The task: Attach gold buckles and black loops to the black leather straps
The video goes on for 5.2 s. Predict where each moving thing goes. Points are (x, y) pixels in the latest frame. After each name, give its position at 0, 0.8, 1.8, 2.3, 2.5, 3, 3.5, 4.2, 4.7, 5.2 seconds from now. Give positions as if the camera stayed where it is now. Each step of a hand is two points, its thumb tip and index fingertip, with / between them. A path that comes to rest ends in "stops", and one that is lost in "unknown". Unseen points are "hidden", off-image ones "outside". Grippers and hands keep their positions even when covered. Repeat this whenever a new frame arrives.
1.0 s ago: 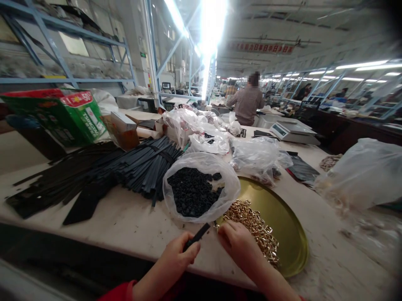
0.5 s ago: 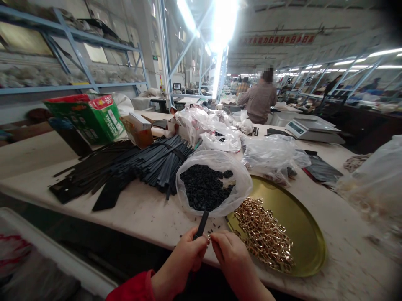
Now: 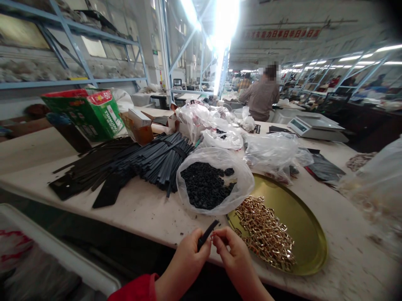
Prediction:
black leather strap: (205, 237) (202, 238) (198, 237) (202, 249) (205, 246) (206, 245) (207, 248) (202, 238) (196, 222) (196, 225)
gold buckle: (213, 235) (210, 236) (212, 233) (204, 245) (205, 245) (204, 246) (204, 250) hidden hidden hidden
left hand: (212, 239)/(212, 245) (213, 242)/(212, 244) (199, 239)/(200, 251) (206, 254)/(209, 257) (206, 250)/(202, 258) (205, 248)/(202, 255) (205, 252)/(202, 259) (202, 242)/(204, 238) (195, 224)/(194, 230) (198, 225)/(196, 233)
right hand: (212, 237)/(211, 241) (216, 233)/(210, 241) (214, 235)/(212, 227) (206, 246)/(203, 239) (208, 245)/(207, 251) (208, 241)/(209, 251) (207, 246)/(210, 252) (208, 225)/(208, 230) (212, 200)/(209, 200) (208, 221)/(207, 219)

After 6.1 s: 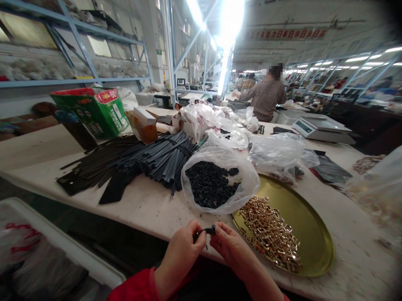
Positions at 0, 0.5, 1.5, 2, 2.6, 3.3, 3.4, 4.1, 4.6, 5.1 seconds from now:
black leather strap: (201, 233) (203, 234) (209, 242) (207, 242) (204, 249) (213, 265) (213, 269) (210, 264) (208, 261) (208, 270)
gold buckle: hidden hidden hidden (210, 240) (211, 248) (230, 262) (230, 269) hidden hidden hidden
small black loop: (213, 230) (211, 228) (217, 238) hidden hidden (212, 265) (211, 269) (209, 264) (208, 260) hidden
left hand: (202, 233)/(202, 240) (205, 235)/(205, 244) (213, 242)/(216, 250) (209, 245)/(212, 241) (208, 248)/(206, 246) (214, 270)/(215, 267) (214, 273)/(216, 270) (211, 273)/(211, 293) (205, 268)/(207, 281) (207, 278)/(208, 297)
right hand: (216, 227)/(216, 229) (216, 228)/(217, 230) (219, 237)/(218, 238) (215, 239)/(212, 239) (211, 251)/(212, 255) (215, 261)/(218, 267) (216, 267)/(218, 273) (216, 266)/(207, 259) (213, 254)/(205, 251) (213, 273)/(205, 266)

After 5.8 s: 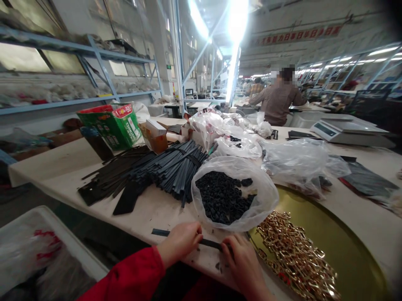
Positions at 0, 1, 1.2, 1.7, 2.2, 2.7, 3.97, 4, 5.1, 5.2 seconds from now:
black leather strap: (202, 242) (193, 236) stops
black leather strap: hidden (217, 273) (207, 252) (204, 254) (205, 253) (215, 253) (228, 270) (229, 270) (238, 269) (229, 264)
small black loop: hidden hidden hidden hidden (226, 218) (229, 242) (231, 269) (231, 269) hidden hidden
left hand: (201, 235)/(199, 236) (215, 275)/(213, 277) (210, 260)/(213, 266) (209, 251)/(215, 247) (211, 240)/(217, 252) (215, 251)/(213, 261) (226, 270)/(225, 282) (228, 272)/(226, 285) (232, 275)/(232, 257) (233, 269)/(234, 263)
right hand: (223, 245)/(222, 250) (233, 266)/(237, 283) (233, 222)/(232, 227) (223, 222)/(219, 220) (225, 221)/(225, 221) (232, 240)/(236, 250) (232, 268)/(233, 271) (233, 270)/(234, 273) (242, 267)/(240, 262) (258, 254)/(256, 248)

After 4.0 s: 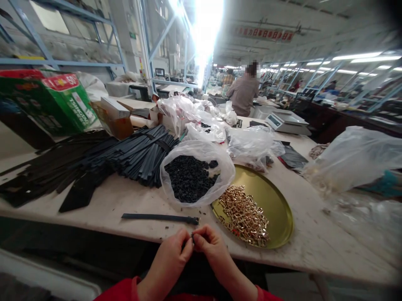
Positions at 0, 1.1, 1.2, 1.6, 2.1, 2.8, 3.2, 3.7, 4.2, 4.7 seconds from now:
black leather strap: (191, 238) (199, 235) (192, 234) (189, 235) (185, 231) (184, 235) (182, 239) (188, 247) stops
gold buckle: hidden hidden hidden (243, 203) (193, 237) (193, 241) (198, 231) (194, 244) (194, 242) (195, 238)
left hand: (190, 240)/(189, 250) (193, 241)/(196, 227) (194, 236)/(196, 232) (190, 235)/(191, 243) (191, 234)/(191, 238) (191, 239)/(191, 244) (185, 239)/(185, 252) (188, 250)/(189, 263) (190, 250)/(192, 261) (195, 250)/(194, 254)
right hand: (194, 236)/(195, 239) (202, 233)/(201, 229) (216, 220)/(215, 216) (241, 202)/(239, 205) (193, 241)/(193, 236) (191, 246)/(192, 229) (200, 232)/(201, 228) (198, 241)/(199, 240) (196, 242)/(196, 240) (197, 237)/(196, 236)

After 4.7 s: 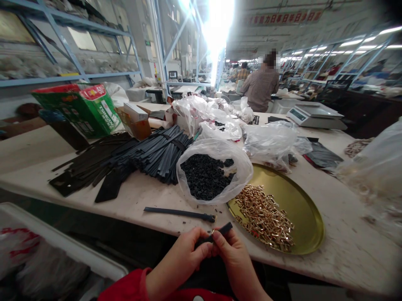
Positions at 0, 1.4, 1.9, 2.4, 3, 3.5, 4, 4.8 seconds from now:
black leather strap: (207, 239) (204, 234) (199, 213) (196, 212) (201, 203) (204, 178) (203, 188) (190, 206)
gold buckle: (213, 233) (204, 231) hidden hidden hidden hidden hidden hidden
small black loop: hidden hidden hidden hidden (208, 204) (207, 177) (209, 183) hidden
left hand: (213, 244)/(212, 248) (204, 235)/(200, 242) (198, 217)/(201, 220) (195, 214)/(194, 219) (200, 206)/(198, 212) (204, 179)/(203, 184) (204, 189)/(204, 194) (197, 203)/(198, 207)
right hand: (215, 232)/(214, 231) (207, 235)/(206, 235) (210, 195)/(208, 201) (207, 190)/(208, 190) (205, 203)/(207, 200) (207, 175)/(209, 173) (212, 179)/(210, 180) (221, 213)/(218, 213)

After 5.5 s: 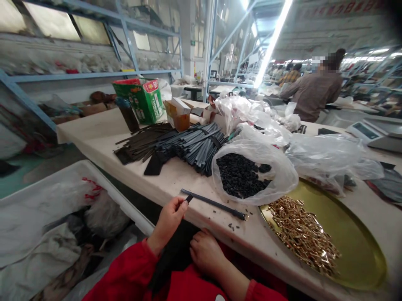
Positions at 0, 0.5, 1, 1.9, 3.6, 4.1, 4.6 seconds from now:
black leather strap: (187, 200) (196, 192) (204, 201) (229, 208) (240, 237) (231, 218) (228, 209)
gold buckle: hidden hidden hidden hidden (235, 236) (242, 219) hidden
left hand: (188, 201)/(187, 206) (198, 193)/(197, 200) (205, 201)/(204, 209) (232, 209)/(233, 216) (233, 243)/(237, 229) (234, 220)/(232, 218) (232, 210)/(235, 212)
right hand: (193, 249)/(193, 250) (253, 203)/(248, 202) (245, 188)/(242, 190) (245, 205)/(240, 203) unknown

